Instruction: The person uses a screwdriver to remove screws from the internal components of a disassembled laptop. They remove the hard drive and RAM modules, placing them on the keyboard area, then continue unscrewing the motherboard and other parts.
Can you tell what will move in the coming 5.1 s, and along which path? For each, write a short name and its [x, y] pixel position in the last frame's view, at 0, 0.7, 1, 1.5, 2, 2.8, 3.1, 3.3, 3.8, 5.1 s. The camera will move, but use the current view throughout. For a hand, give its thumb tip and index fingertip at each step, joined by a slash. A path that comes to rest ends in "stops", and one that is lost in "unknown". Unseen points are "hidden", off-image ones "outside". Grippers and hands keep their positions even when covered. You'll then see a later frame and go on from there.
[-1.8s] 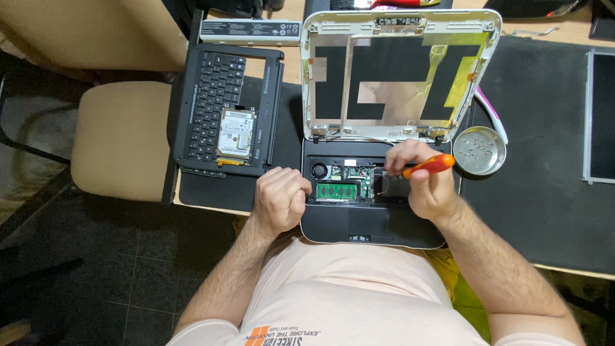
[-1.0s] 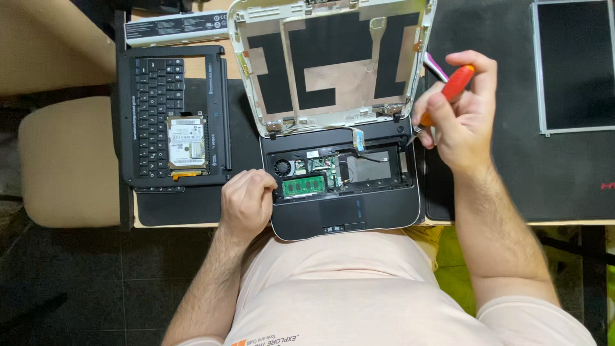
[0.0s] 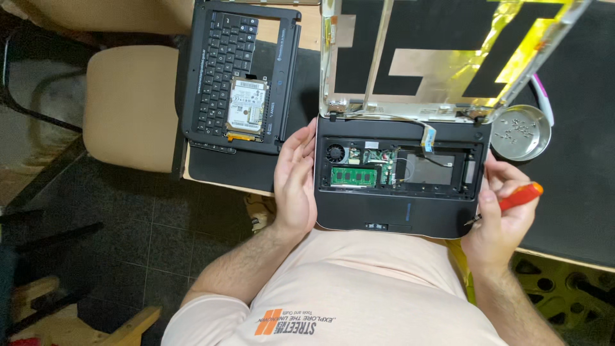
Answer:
orange-handled screwdriver: [505, 203] [517, 211] [517, 214] [518, 200] [417, 170] [392, 161] [390, 167] [395, 165] [404, 157] [419, 150]
green RAM module: [353, 177] [353, 177] [353, 177] [353, 177] [353, 177] [353, 177] [353, 177] [353, 177] [356, 179] [249, 109]
left hand: [310, 159]/[310, 130] [312, 169]/[308, 136] [311, 165]/[307, 137] [330, 172]/[323, 134] [322, 168]/[322, 133] [325, 171]/[324, 135] [322, 169]/[327, 139] [328, 169]/[336, 161] [350, 174]/[339, 174] [245, 118]/[242, 114]
right hand: [486, 189]/[503, 195] [539, 216]/[517, 201] [554, 217]/[523, 205] [494, 185]/[514, 193] [403, 178]/[405, 177] [375, 165]/[387, 155] [374, 168]/[383, 160] [377, 169]/[385, 160] [388, 158]/[401, 151] [404, 148]/[418, 136]

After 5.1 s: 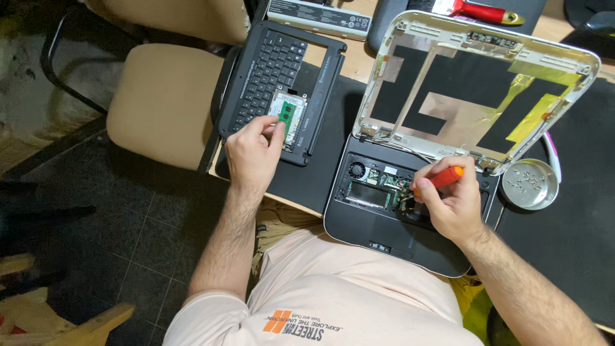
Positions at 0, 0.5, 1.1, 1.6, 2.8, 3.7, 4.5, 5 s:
orange-handled screwdriver: [435, 183] [434, 181] [449, 181] [541, 171] [527, 165] [540, 176] [539, 183] [532, 190]
open, partly disassembled laptop: [423, 161] [423, 161] [423, 161] [423, 161] [420, 165] [407, 167] stops
left hand: [280, 125]/[277, 121] [274, 124]/[266, 117] [339, 160]/[335, 170] [408, 167]/[403, 158] [357, 112]/[359, 87] [341, 107]/[355, 93] [338, 106]/[350, 92] [343, 110]/[347, 88]
right hand: [421, 178]/[436, 170] [417, 180]/[432, 171] [431, 175]/[444, 170] [530, 159]/[528, 152] [494, 198]/[519, 167] [511, 176]/[525, 169] [505, 175]/[537, 176] [499, 179]/[532, 188]

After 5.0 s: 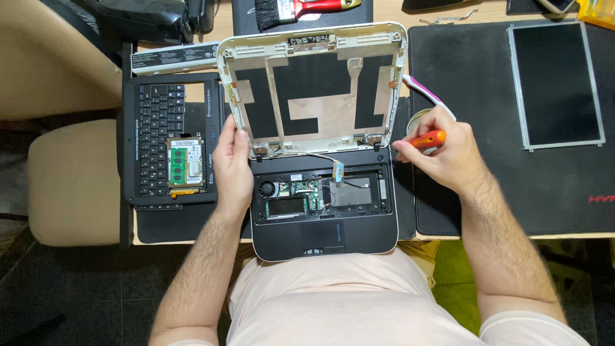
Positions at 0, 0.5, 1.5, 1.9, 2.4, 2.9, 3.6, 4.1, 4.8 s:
orange-handled screwdriver: [423, 141] [421, 140] [425, 155] [426, 172] [403, 165] [397, 156] hidden hidden [441, 182]
open, partly disassembled laptop: [321, 158] [320, 156] [320, 156] [320, 156] [320, 156] [322, 157] [321, 161] [322, 158] [324, 143]
left hand: [238, 133]/[236, 111] [274, 186]/[245, 148] [275, 180]/[249, 143] [278, 181]/[252, 143] [279, 182]/[253, 143] [242, 135]/[255, 126] [239, 133]/[256, 127] [246, 142]/[238, 119] [308, 237]/[297, 199]
right hand: [395, 142]/[421, 140] [401, 145]/[417, 131] [411, 157]/[420, 155] [410, 166]/[411, 165] [407, 167]/[401, 162] [402, 159]/[398, 155] [402, 159]/[396, 154] [408, 166]/[401, 161] [425, 184]/[452, 170]

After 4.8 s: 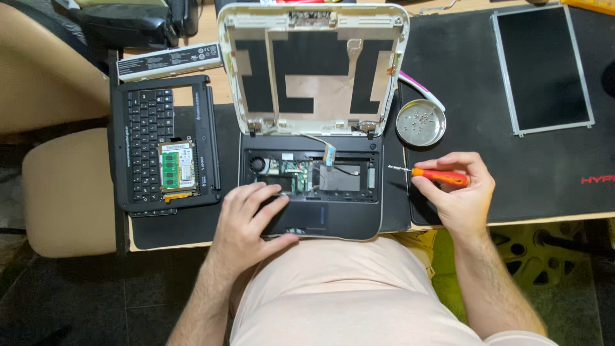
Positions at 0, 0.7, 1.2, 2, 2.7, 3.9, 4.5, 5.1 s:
orange-handled screwdriver: [430, 174] [422, 184] [420, 191] [418, 196] [399, 198] [397, 209] stops
open, partly disassembled laptop: [311, 141] [309, 137] [309, 137] [309, 137] [309, 137] [308, 136] [298, 134] [297, 133]
left hand: [301, 236]/[288, 199] [315, 231]/[294, 195] [314, 233]/[295, 196] [311, 234]/[295, 196] [311, 231]/[295, 196] [311, 230]/[295, 195] [325, 222]/[302, 194] [324, 224]/[301, 194]
right hand: [415, 177]/[441, 162] [411, 184]/[420, 174] [399, 190]/[411, 186] [407, 199]/[402, 186] [401, 199]/[396, 199] [400, 212]/[396, 207] [407, 215]/[405, 213] [407, 212]/[404, 211]

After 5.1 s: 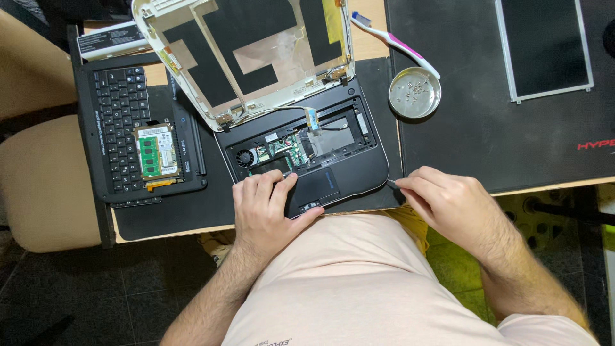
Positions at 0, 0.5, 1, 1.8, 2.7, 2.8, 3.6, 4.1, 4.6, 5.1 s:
orange-handled screwdriver: [396, 184] [396, 184] hidden hidden [399, 204] [405, 201] [402, 201] [403, 204] [388, 211] [383, 223]
right hand: [406, 189]/[402, 188] [402, 190]/[398, 183] [405, 180]/[404, 185] [394, 193]/[389, 185] [390, 205]/[384, 197] [385, 205]/[397, 188] [380, 199]/[404, 192] [378, 200]/[402, 193] [364, 204]/[382, 204] [365, 213]/[374, 220]

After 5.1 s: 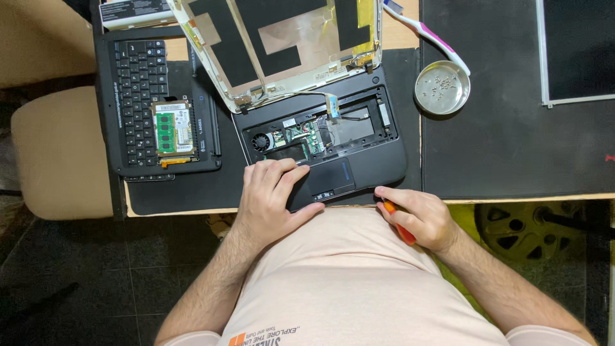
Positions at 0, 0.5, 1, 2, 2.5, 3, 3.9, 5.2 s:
orange-handled screwdriver: [397, 220] [383, 213] [312, 202] [259, 192] [215, 197] [231, 134] [243, 137] [310, 98]
open, partly disassembled laptop: [307, 96] [301, 99] [281, 104] [283, 105] [289, 102] stops
left hand: [324, 204]/[308, 167] [294, 216]/[278, 180] [277, 220]/[248, 178] [279, 214]/[241, 178] [280, 215]/[244, 193] [276, 219]/[241, 174] [279, 219]/[239, 170] [281, 226]/[242, 170]
right hand: [379, 208]/[387, 216] [360, 216]/[384, 202] [291, 214]/[298, 191] [252, 205]/[247, 197] [228, 213]/[222, 192] [226, 153]/[220, 136] [242, 151]/[230, 137] [304, 121]/[305, 105]

